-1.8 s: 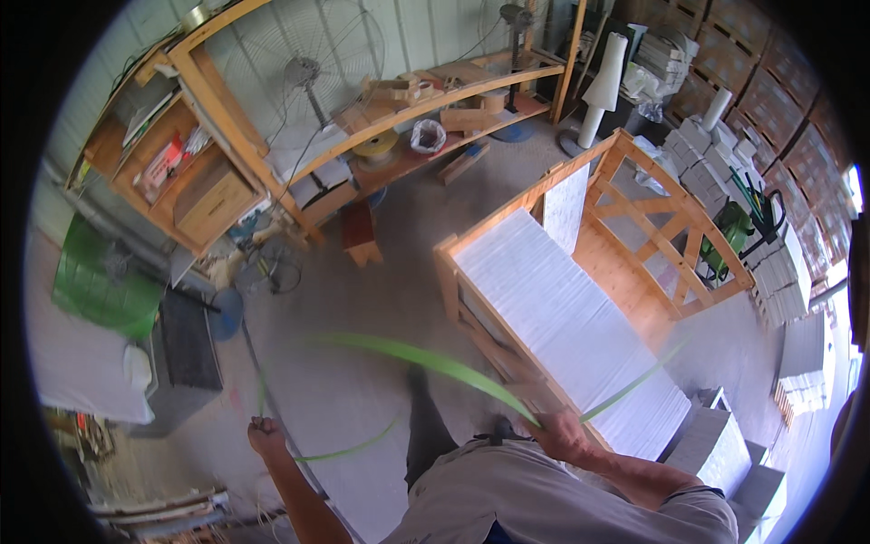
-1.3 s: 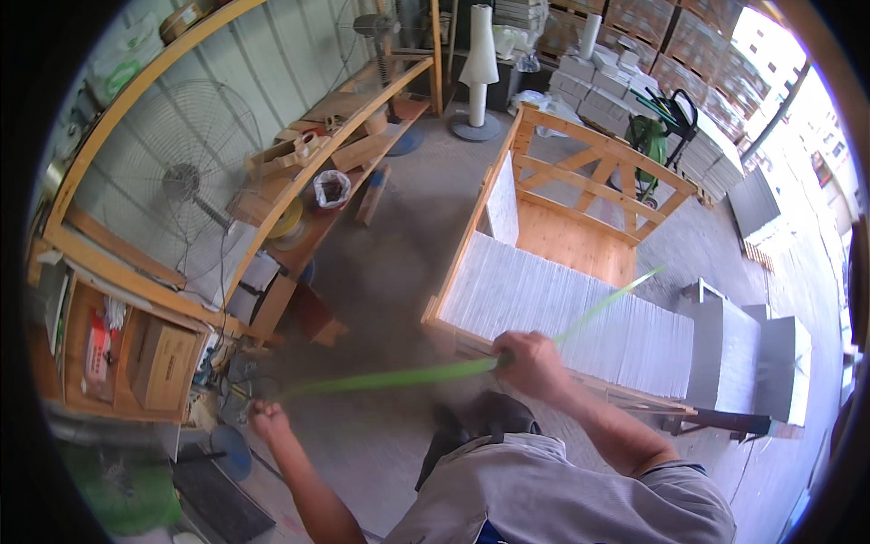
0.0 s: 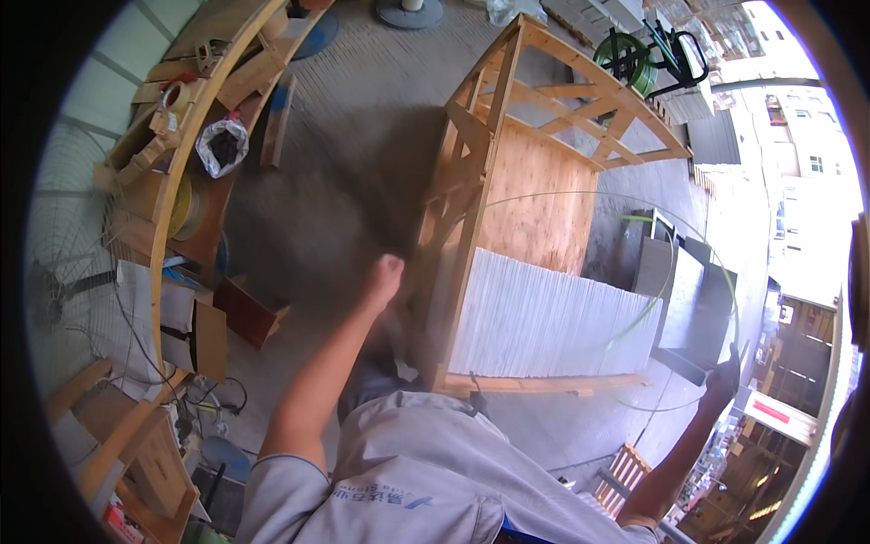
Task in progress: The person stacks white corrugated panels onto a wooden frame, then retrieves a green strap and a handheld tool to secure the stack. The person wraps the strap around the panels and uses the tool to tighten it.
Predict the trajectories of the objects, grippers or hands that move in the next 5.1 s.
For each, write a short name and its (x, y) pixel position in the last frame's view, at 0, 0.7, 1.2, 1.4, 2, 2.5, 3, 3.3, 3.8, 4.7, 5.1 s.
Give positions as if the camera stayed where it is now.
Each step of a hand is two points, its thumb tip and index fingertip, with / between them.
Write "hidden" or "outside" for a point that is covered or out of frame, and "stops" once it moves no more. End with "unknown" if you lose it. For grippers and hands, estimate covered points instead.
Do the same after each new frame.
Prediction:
green plastic strap: (598, 193) (618, 191) (556, 205) (550, 221) (569, 225) (532, 171) (533, 192) (533, 210) (523, 222) (368, 428) (469, 465)
left hand: (401, 262)/(399, 263) (455, 221)/(448, 228) (509, 266)/(498, 255) (442, 263)/(438, 257) (441, 244)/(444, 245) (454, 260)/(451, 259) (379, 328)/(376, 327) (348, 378)/(343, 381) (330, 419)/(324, 425) (361, 436)/(353, 444) (473, 468)/(469, 473)
right hand: (730, 359)/(732, 346) (685, 342)/(693, 334) (540, 218)/(531, 225) (571, 207)/(562, 211) (524, 214)/(521, 215) (465, 228)/(461, 230) (498, 267)/(490, 269) (457, 368)/(447, 366) (443, 443)/(439, 439) (446, 485)/(441, 478) (476, 502)/(476, 487)

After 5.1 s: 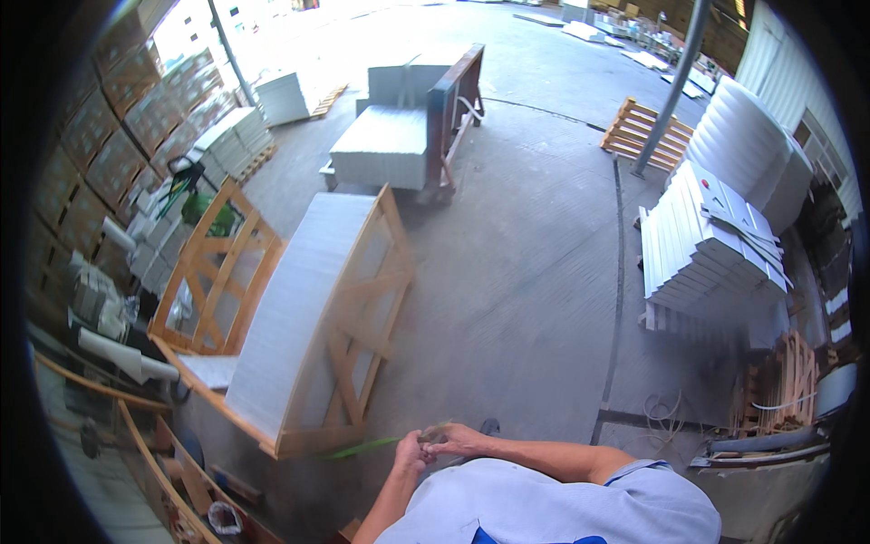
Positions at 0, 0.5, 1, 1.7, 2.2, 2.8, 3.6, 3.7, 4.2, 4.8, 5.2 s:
green plastic strap: (367, 446) (401, 421) (500, 288) (385, 316) (418, 174) (363, 188) (342, 195) (338, 209) (261, 262) (265, 277) (261, 280)
left hand: (417, 430)/(426, 435) (464, 373)/(466, 391) (474, 309)/(472, 321) (501, 210)/(500, 217) (441, 189)/(446, 198) (387, 193)/(391, 199) (368, 190)/(375, 198) (362, 200)/(370, 207) (362, 215)/(365, 221) (367, 203)/(371, 203) (352, 211)/(356, 212)
right hand: (433, 447)/(428, 436) (491, 347)/(491, 358) (535, 235)/(540, 250) (488, 192)/(488, 198) (477, 173)/(477, 180) (469, 156)/(470, 162) (351, 128)/(353, 136) (333, 132)/(336, 139) (292, 145)/(295, 147) (225, 165)/(227, 167) (205, 166)/(206, 168)

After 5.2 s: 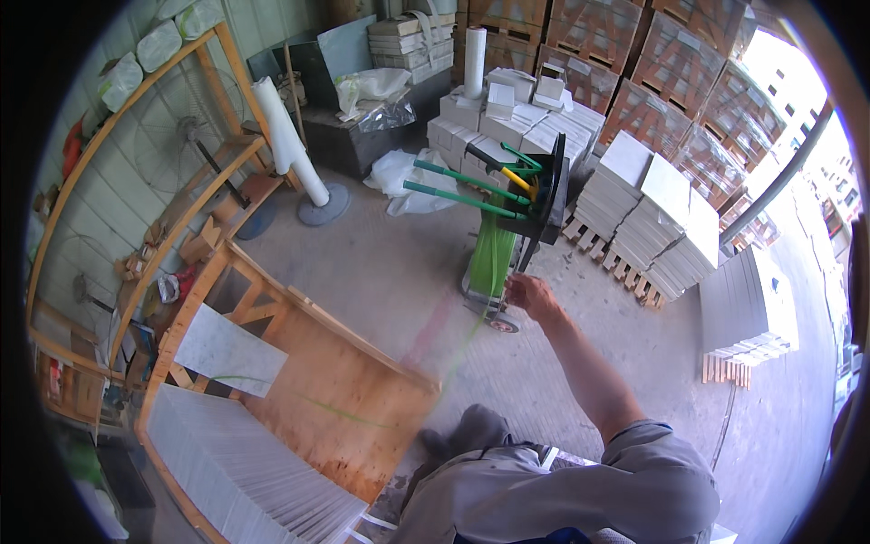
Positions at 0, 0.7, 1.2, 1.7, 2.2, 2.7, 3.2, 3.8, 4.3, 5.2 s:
green plastic strap: (319, 403) (309, 406) (318, 408) (264, 390) (280, 433) (294, 457) (272, 467) (271, 471) (264, 485) (272, 474)
green strap tensioner tool: (523, 160) (525, 169) (500, 150) (467, 128) (301, 462) outside outside outside outside (273, 536)
right hand: (516, 275)/(511, 281) (519, 160)/(513, 155) (551, 145)/(548, 138) (496, 100)/(490, 93) (284, 425)/(273, 420) outside outside outside (289, 531)/(293, 521) outside/(292, 535)

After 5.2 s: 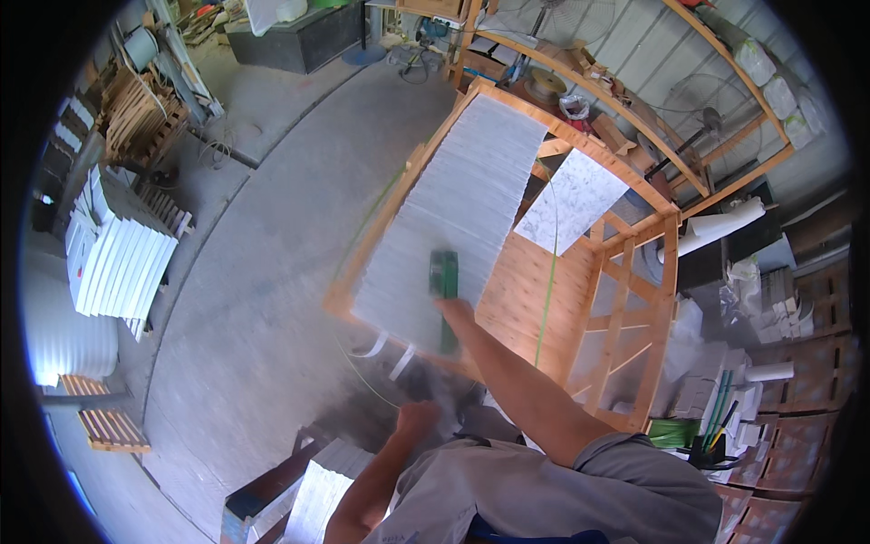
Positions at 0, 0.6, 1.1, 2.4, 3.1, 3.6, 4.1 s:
green plastic strap: (546, 302) (560, 303) (574, 315) (578, 310) (574, 304) (569, 307) (378, 382)
green strap tensioner tool: (444, 288) (522, 330) (509, 378) (507, 376) (492, 370) stops
left hand: (430, 413)/(427, 415) (443, 395)/(439, 396) (460, 363)/(452, 366) (453, 365)/(442, 374) (455, 363)/(445, 375) (454, 362)/(447, 366) (457, 398)/(456, 397)
right hand: (433, 303)/(443, 309) (512, 348)/(511, 352) (500, 392)/(494, 396) (501, 390)/(497, 395) (486, 389)/(485, 394) stops

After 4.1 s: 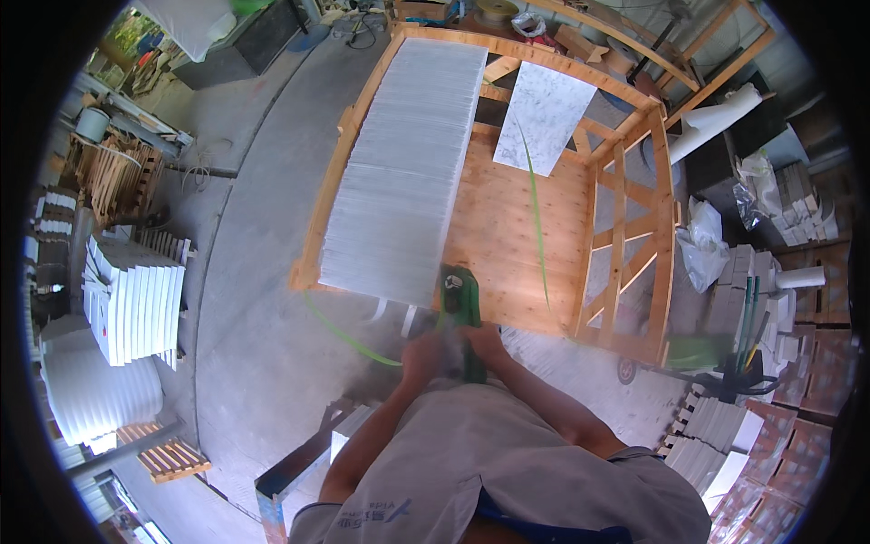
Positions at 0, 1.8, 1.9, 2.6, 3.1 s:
green strap tensioner tool: (462, 310) (448, 302) (447, 302) (430, 302) (446, 303)
left hand: (435, 345)/(434, 343) (438, 321)/(436, 319) (438, 321)/(435, 316) (390, 257)/(400, 267) (406, 287)/(416, 296)
right hand: (461, 329)/(462, 334) (448, 324)/(453, 329) (448, 324)/(453, 328) (443, 337)/(450, 330) (449, 331)/(455, 331)

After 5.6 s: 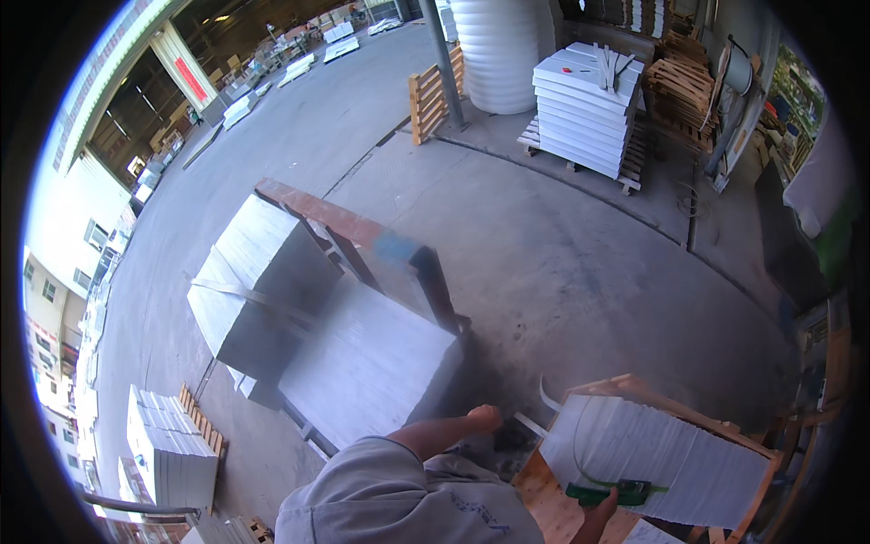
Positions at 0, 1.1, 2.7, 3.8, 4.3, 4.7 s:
green strap tensioner tool: (612, 494) (621, 478) hidden hidden hidden hidden
left hand: (493, 427)/(490, 426) (398, 470)/(396, 466) (357, 524)/(366, 528) (348, 523)/(355, 526) stops
right hand: (618, 486)/(609, 484) (526, 514)/(525, 515) (452, 462)/(454, 465) (442, 470)/(443, 474) stops

